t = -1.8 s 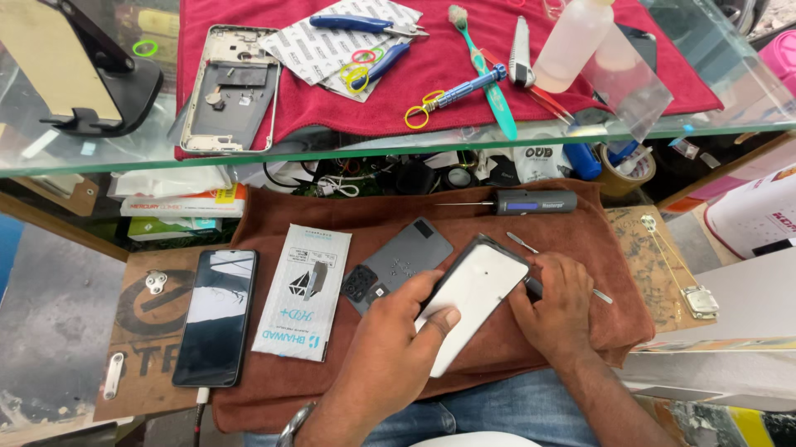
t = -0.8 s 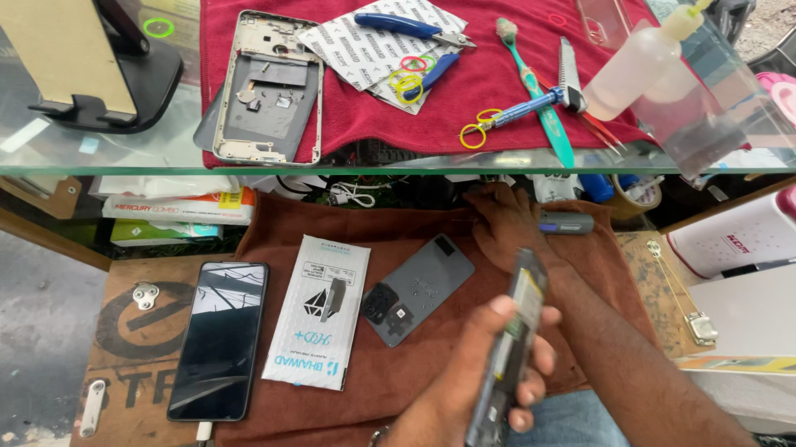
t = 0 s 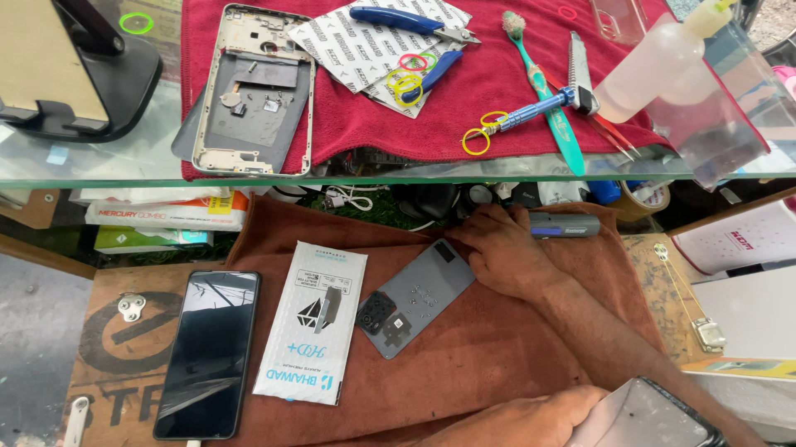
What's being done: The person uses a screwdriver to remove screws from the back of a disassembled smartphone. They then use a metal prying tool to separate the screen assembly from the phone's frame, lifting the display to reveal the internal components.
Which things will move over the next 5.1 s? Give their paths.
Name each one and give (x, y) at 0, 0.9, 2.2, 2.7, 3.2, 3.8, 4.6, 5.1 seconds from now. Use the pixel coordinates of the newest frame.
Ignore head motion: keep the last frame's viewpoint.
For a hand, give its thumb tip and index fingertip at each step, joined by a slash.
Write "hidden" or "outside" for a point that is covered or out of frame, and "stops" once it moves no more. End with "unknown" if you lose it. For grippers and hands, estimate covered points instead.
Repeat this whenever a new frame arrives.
opened smartphone with cracked screen: (647, 425) (627, 436) (465, 329) (473, 332) (467, 326) (435, 305) (413, 289) (437, 298)
small black SIM ejector pin: hidden hidden (560, 370) (547, 392) (527, 382) hidden hidden (516, 317)
left hand: (603, 445)/(606, 398) outside/(581, 392) (481, 311)/(442, 282) (511, 328)/(438, 278) (515, 326)/(429, 275) (490, 303)/(396, 263) (461, 288)/(372, 250) (481, 300)/(399, 256)
right hand: (478, 255)/(453, 234) (558, 245)/(541, 208) (590, 375)/(562, 351) (563, 405)/(554, 374) (542, 394)/(534, 369) (504, 344)/(502, 321) (458, 349)/(474, 326) (460, 361)/(450, 320)

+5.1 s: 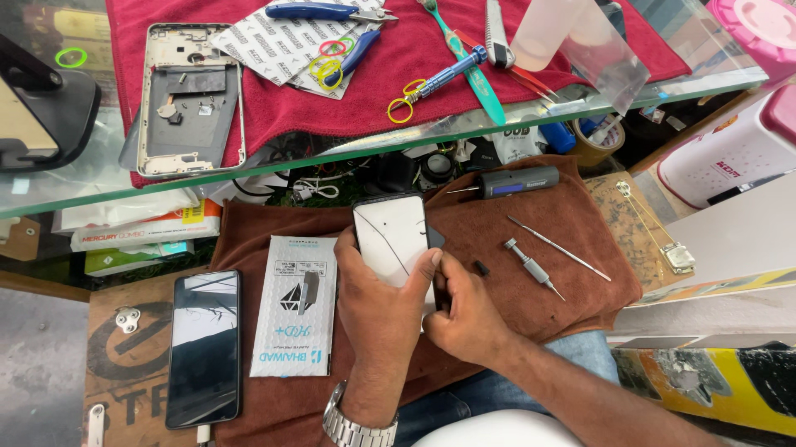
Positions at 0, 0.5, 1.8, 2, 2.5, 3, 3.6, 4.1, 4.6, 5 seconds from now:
opened smartphone with cracked screen: (396, 258) (374, 257) (192, 308) (82, 340) (138, 314) (231, 327) outside outside (107, 341) (286, 304)
small silver precision screwdriver: (535, 269) (535, 269) (535, 269) (535, 269) (535, 269) (544, 261) (553, 257) stops
black SIM card tray: hidden (421, 298) (398, 275) stops
left hand: (436, 253)/(355, 226) (418, 248)/(334, 223) (70, 307)/(235, 205) (32, 325)/(168, 206) (151, 278)/(173, 211) (218, 271)/(261, 205) outside outside outside/(155, 219) (178, 278)/(353, 210)
right hand: (435, 316)/(419, 279) (431, 302)/(418, 292) (479, 228)/(471, 218) (444, 210)/(436, 201) (524, 193)/(509, 181) (538, 271)/(544, 258) (368, 352)/(353, 302) (316, 320)/(292, 289) (328, 297)/(316, 282) (337, 258)/(330, 249)

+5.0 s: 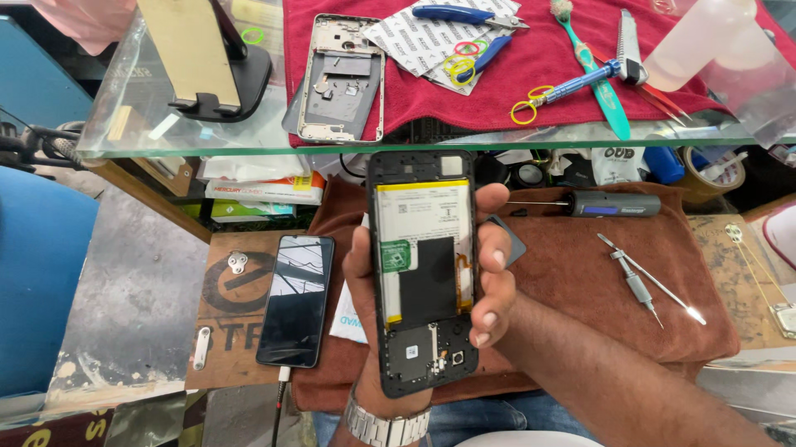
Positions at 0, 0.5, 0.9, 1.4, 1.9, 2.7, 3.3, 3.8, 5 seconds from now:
opened smartphone with cracked screen: (423, 271) (543, 323) (606, 384) (622, 403) (619, 400) (625, 390) (601, 378) (616, 397) (581, 383)
thin flat metal prying blade: hidden hidden (721, 334) (727, 370) (680, 322) (688, 328) (696, 334) (720, 369) (706, 414)
left hand: (343, 232)/(493, 202) (568, 297)/(549, 261) (634, 362)/(630, 338) (655, 394)/(641, 360) (652, 361)/(625, 323) (659, 361)/(646, 348) (595, 321)/(585, 316) (627, 376)/(615, 347) (532, 297)/(523, 287)
right hand: (429, 251)/(421, 243) (545, 300)/(523, 296) (738, 364)/(734, 324) (758, 401)/(752, 368) (682, 393)/(667, 355) (673, 401)/(671, 342) (724, 373)/(710, 340) (746, 397)/(765, 370) (725, 434)/(753, 419)

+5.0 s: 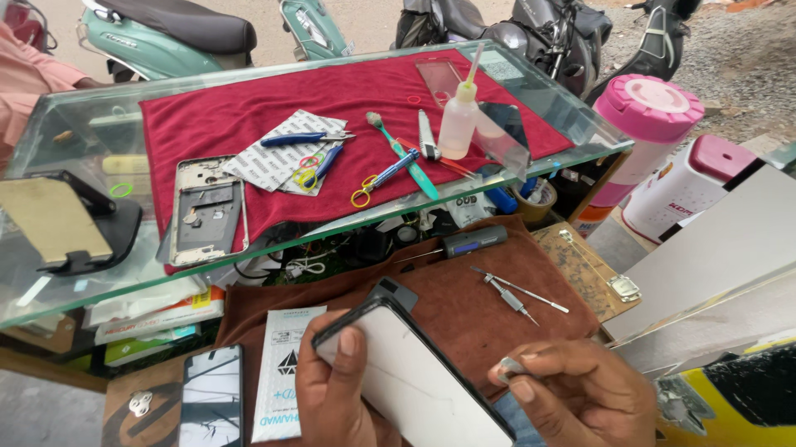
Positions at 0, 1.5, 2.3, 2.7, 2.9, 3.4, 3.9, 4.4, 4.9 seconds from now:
opened smartphone with cracked screen: (413, 379) (472, 367) (444, 376) (435, 337) (467, 283) (372, 336) (369, 333) (375, 336) (374, 339)
thin flat metal prying blade: (510, 369) hidden (479, 326) (514, 296) (534, 280) (499, 337) (483, 343) stops
left hand: (356, 324)/(360, 318) (513, 415)/(450, 283) (489, 412)/(446, 279) (494, 377)/(434, 281) (456, 351)/(360, 289) (383, 323)/(362, 312) (373, 321)/(369, 313) (373, 318)/(374, 317) (377, 321)/(373, 323)
right hand: (523, 378)/(533, 360) (537, 399)/(490, 349) (508, 371)/(477, 346) (489, 340)/(476, 324) (509, 335)/(520, 308) (510, 353)/(522, 327) (495, 358)/(502, 337) (490, 357)/(499, 337) (488, 352)/(502, 338)

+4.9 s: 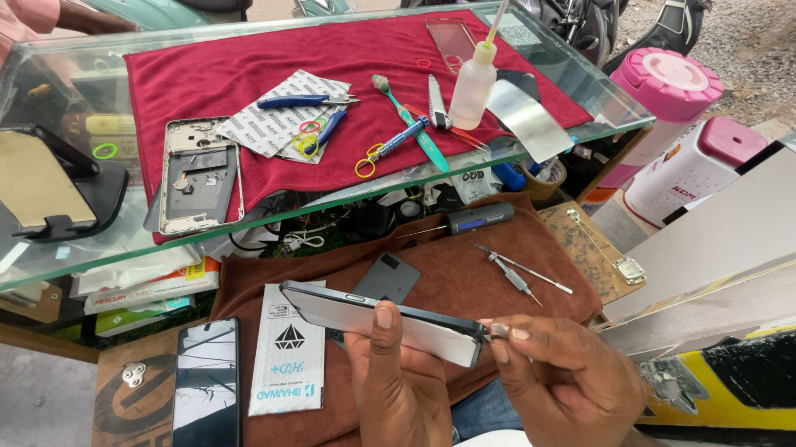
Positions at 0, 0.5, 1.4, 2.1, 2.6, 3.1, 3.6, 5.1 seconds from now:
opened smartphone with cracked screen: (382, 323) (382, 328) (353, 345) (374, 325) (382, 321) (380, 317) (409, 320) (434, 323)
thin flat metal prying blade: (498, 330) (496, 337) (484, 332) (498, 338) (491, 343) (491, 328) (490, 315) (480, 331)
left hand: (386, 305)/(379, 307) (387, 312)/(380, 311) (388, 330)/(324, 322) (422, 323)/(347, 296) (442, 328)/(351, 291) (448, 324)/(348, 291) (436, 321)/(375, 283) (481, 349)/(414, 275)
right hand: (501, 341)/(518, 327) (496, 353)/(511, 343) (482, 343)/(493, 341) (507, 350)/(513, 335) (504, 353)/(509, 338) (481, 344)/(489, 344) (512, 340)/(509, 325) (523, 412)/(486, 357)

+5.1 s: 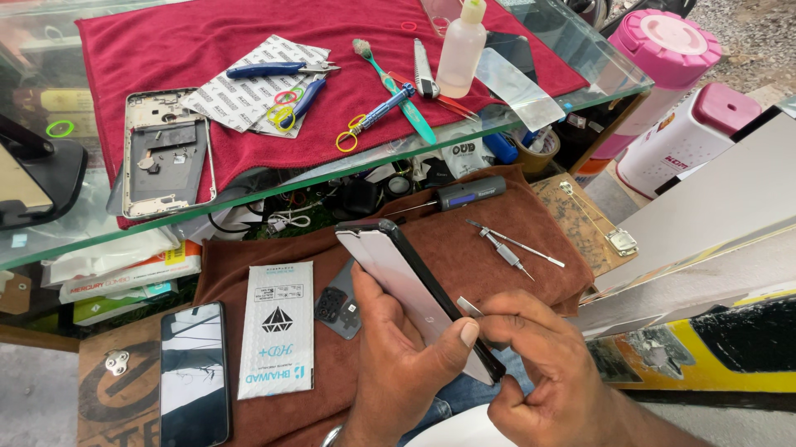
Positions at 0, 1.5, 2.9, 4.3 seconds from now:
opened smartphone with cracked screen: (420, 300) (414, 291) (429, 291) (486, 315)
thin flat metal prying blade: (469, 307) (462, 296) (465, 292) (512, 275)
left hand: (467, 325)/(399, 252) (432, 305)/(392, 247) (440, 305)/(414, 252) (474, 372)/(460, 255)
right hand: (512, 387)/(474, 333) (488, 375)/(459, 310) (479, 351)/(467, 302) (542, 333)/(520, 289)

